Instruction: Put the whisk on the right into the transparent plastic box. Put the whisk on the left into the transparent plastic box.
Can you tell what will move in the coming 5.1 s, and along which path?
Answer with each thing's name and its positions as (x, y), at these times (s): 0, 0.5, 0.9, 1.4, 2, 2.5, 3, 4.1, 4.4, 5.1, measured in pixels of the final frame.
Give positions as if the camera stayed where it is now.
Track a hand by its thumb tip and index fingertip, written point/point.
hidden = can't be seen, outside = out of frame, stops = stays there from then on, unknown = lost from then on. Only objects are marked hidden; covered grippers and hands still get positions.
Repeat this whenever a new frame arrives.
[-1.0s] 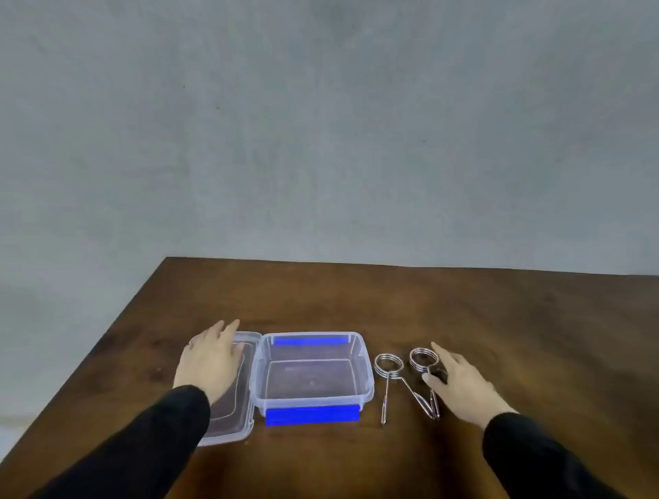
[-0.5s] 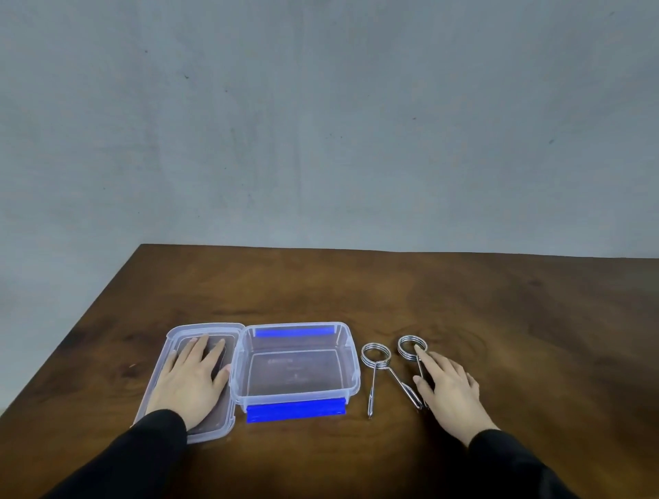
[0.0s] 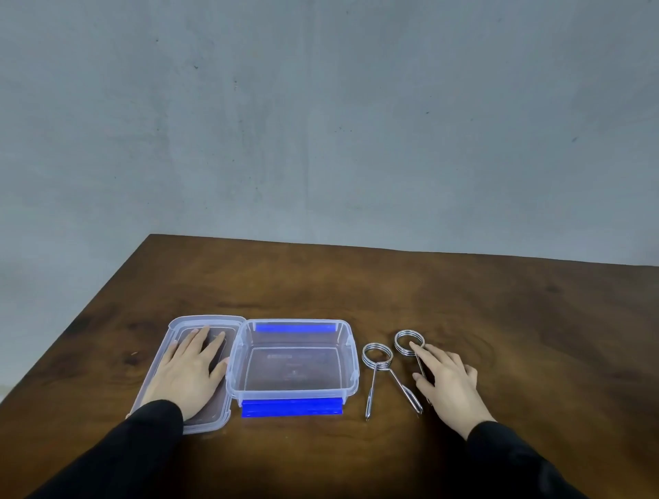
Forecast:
metal coil whisk: (414, 353) (309, 329) (275, 362) (275, 370) stops
metal coil whisk: (381, 370) (381, 370) (381, 370) (381, 370) (381, 370) (381, 370) (381, 358) (266, 362) (269, 361) (274, 362)
right hand: (416, 372)/(412, 340) (320, 345)/(299, 318) (287, 371)/(266, 356) (288, 379)/(264, 362) (315, 325)/(307, 307) (361, 389)/(383, 350) (384, 374)/(386, 344) (285, 373)/(263, 347) (287, 376)/(261, 347) (314, 336)/(315, 308)

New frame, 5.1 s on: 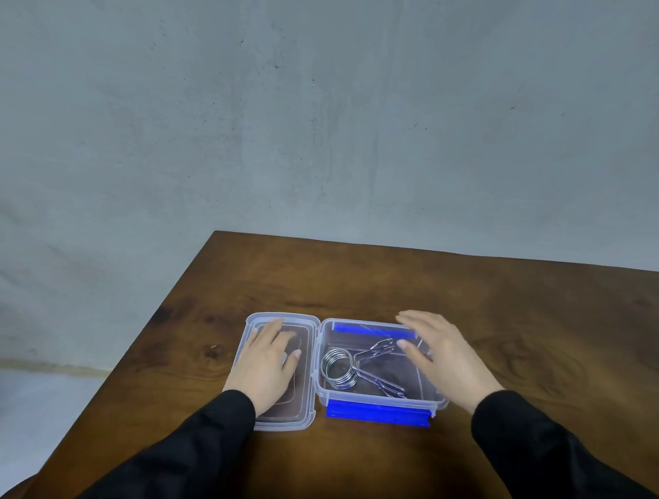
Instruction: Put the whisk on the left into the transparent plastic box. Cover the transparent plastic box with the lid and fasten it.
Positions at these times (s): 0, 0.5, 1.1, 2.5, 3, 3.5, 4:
transparent plastic lid: (274, 369) (273, 354) (359, 292) (376, 360) stops
left hand: (299, 349)/(297, 332) (282, 413)/(276, 416) (292, 262)/(304, 273) (341, 319)/(328, 304) (344, 321)/(346, 317) (343, 324)/(341, 312) (341, 429)/(341, 381)
right hand: (399, 342)/(396, 312) (428, 354)/(427, 326) (432, 307)/(434, 286) (405, 321)/(412, 328) (408, 321)/(407, 326) (414, 339)/(411, 324) (413, 431)/(411, 386)

